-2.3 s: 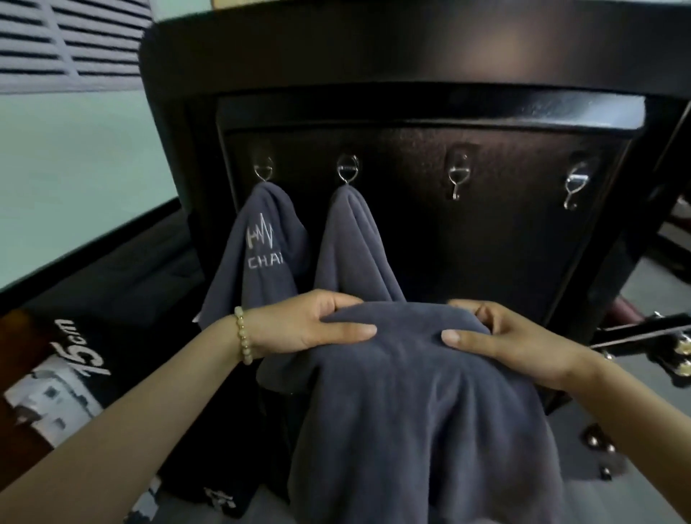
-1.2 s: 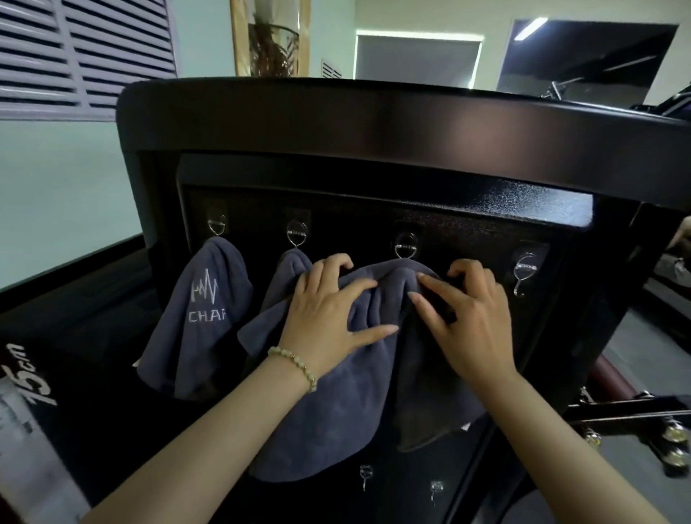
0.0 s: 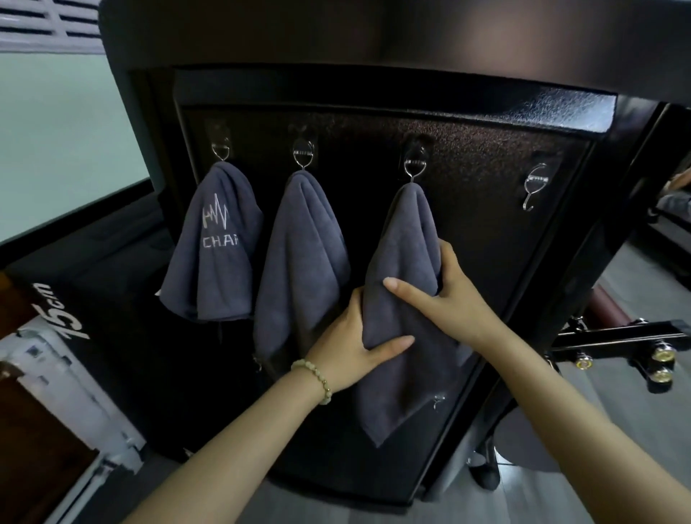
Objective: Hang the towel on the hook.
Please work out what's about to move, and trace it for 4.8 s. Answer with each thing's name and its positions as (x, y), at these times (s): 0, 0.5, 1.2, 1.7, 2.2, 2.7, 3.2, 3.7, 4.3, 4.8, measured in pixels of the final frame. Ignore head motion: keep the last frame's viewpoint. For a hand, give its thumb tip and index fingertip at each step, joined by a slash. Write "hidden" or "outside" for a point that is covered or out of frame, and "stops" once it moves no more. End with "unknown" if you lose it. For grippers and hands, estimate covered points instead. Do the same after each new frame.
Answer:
dark gray towel: (408, 313) (400, 302) (421, 229) stops
left hand: (416, 338)/(384, 292) (381, 348)/(362, 300) outside unknown
right hand: (390, 281)/(412, 236) (393, 289)/(425, 254) outside unknown

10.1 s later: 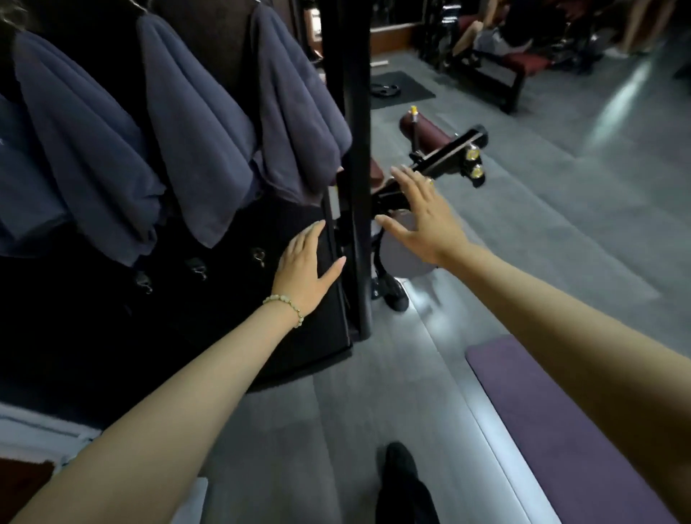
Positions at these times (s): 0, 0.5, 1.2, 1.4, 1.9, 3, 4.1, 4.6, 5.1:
dark gray towel with white logo: hidden hidden outside outside outside outside hidden outside (528, 506)
left hand: (343, 255)/(320, 218) (650, 471)/(630, 405) outside outside outside outside unknown
right hand: (376, 216)/(391, 172) outside unknown

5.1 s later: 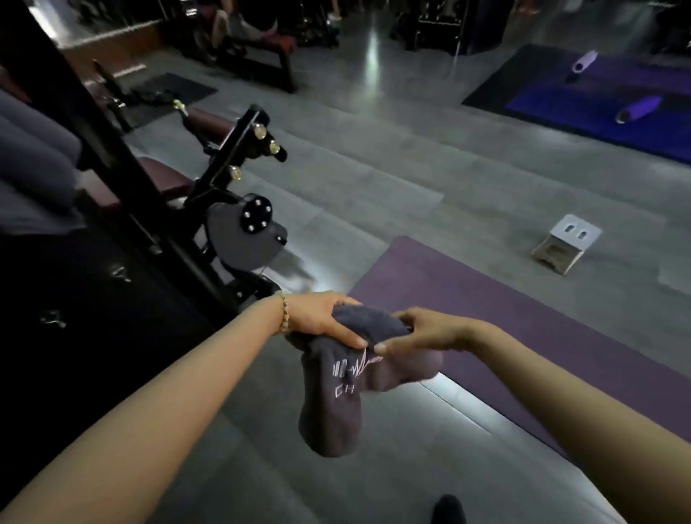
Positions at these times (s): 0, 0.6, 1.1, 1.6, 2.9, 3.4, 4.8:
dark gray towel with white logo: (356, 367) (95, 519) outside outside outside stops
left hand: (358, 347)/(369, 333) (6, 521)/(24, 509) outside outside outside outside (597, 420)/(578, 385)
right hand: (374, 352)/(375, 342) (80, 472)/(95, 455) outside outside outside outside (667, 500)/outside

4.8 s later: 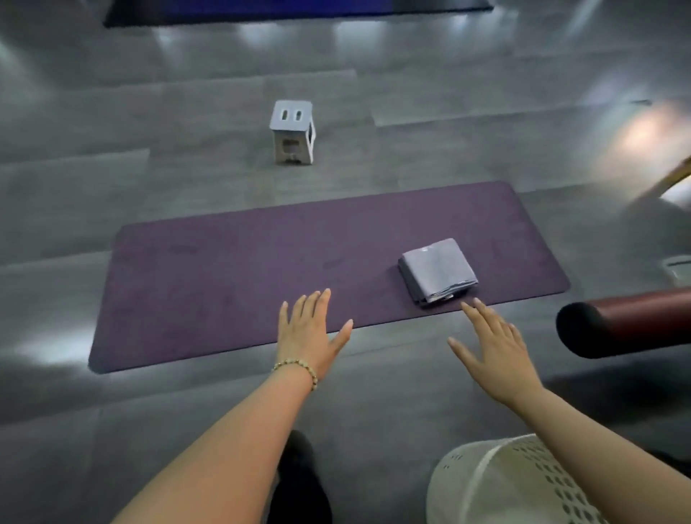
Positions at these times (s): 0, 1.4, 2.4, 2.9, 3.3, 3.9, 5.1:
light gray towel with white logo: (438, 268) (438, 268) (435, 184) (403, 136) (251, 243) hidden hidden
left hand: (353, 318)/(326, 285) (416, 258)/(404, 248) (446, 145)/(435, 153) (370, 64)/(350, 99) (209, 137)/(205, 177) unknown
right hand: (450, 337)/(463, 301) (446, 263)/(448, 270) (444, 159)/(446, 155) (378, 120)/(403, 123) (193, 188)/(242, 196) unknown

